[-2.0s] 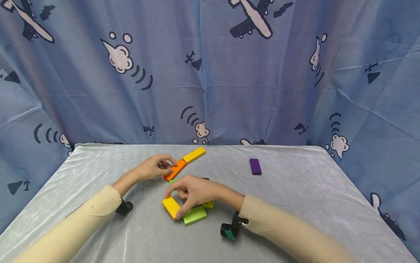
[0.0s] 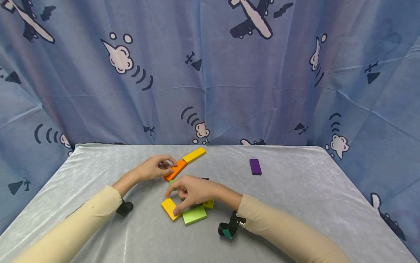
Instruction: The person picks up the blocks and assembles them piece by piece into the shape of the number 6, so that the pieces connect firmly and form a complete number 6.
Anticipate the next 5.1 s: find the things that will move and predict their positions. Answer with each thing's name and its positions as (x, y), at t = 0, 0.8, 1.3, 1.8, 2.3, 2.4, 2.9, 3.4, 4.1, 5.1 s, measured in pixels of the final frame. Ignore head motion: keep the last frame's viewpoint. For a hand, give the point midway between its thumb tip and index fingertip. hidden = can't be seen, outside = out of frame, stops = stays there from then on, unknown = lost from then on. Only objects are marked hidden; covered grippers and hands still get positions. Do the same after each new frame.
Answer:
right hand: (177, 205) (179, 206) (178, 206) (180, 202) (208, 183) (214, 181) (244, 169) (265, 164) (263, 165) (260, 161)

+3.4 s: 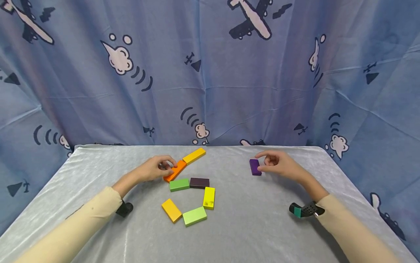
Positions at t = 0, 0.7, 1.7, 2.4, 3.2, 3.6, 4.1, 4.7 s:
purple rectangular block: (255, 167) (256, 167) (252, 162) (239, 166) (217, 167) (204, 170) (191, 176) (180, 183)
right hand: (264, 164) (263, 165) (259, 162) (246, 165) (224, 167) (211, 170) (197, 175) (187, 183)

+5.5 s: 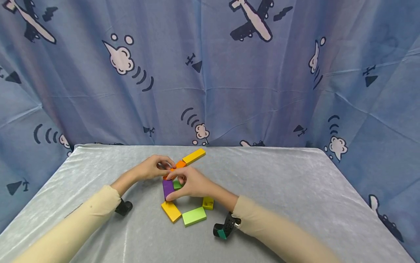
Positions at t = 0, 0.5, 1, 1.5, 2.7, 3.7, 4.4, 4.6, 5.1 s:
purple rectangular block: (169, 190) (164, 191) (163, 191) (160, 192) (163, 192) stops
right hand: (174, 190) (169, 190) (167, 191) (165, 190) (168, 190) stops

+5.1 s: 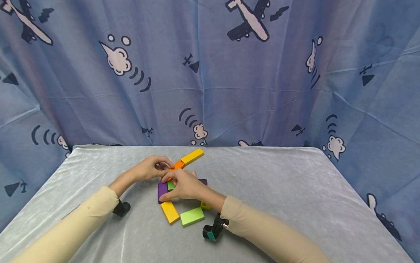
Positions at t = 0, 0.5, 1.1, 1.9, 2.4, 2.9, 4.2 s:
right hand: (168, 191) (169, 189) (177, 199) (173, 214) (172, 215) (172, 215) (176, 208)

